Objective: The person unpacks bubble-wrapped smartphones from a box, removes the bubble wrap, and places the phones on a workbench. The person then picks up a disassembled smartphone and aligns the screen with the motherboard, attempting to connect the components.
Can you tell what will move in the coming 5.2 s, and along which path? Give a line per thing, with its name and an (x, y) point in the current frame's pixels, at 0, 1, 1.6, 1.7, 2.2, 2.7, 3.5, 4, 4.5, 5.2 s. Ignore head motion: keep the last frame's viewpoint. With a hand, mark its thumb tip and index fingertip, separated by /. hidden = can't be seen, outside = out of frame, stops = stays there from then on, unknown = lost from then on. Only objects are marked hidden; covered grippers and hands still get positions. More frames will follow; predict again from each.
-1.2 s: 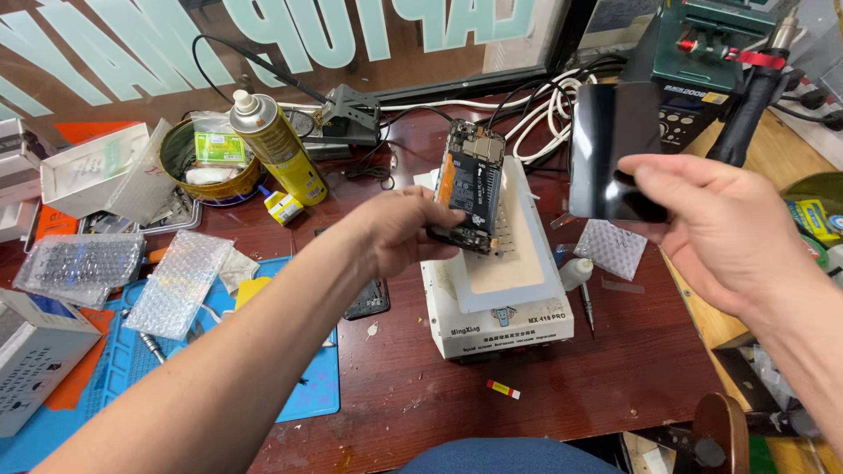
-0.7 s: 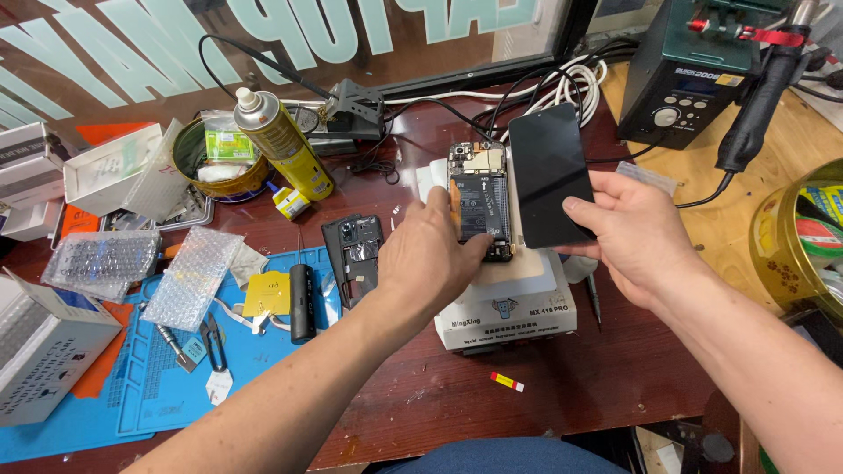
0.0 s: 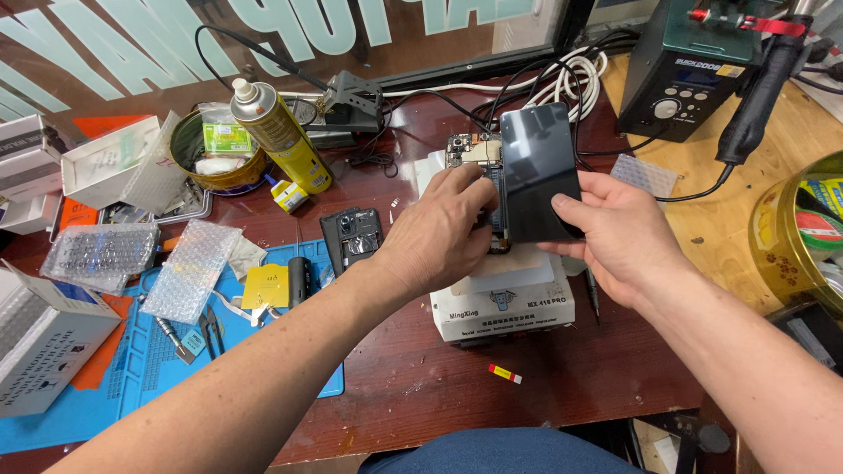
left hand: (484, 234)/(485, 212) (496, 243)/(478, 212) stops
right hand: (559, 197)/(545, 182) (553, 209)/(544, 189) stops

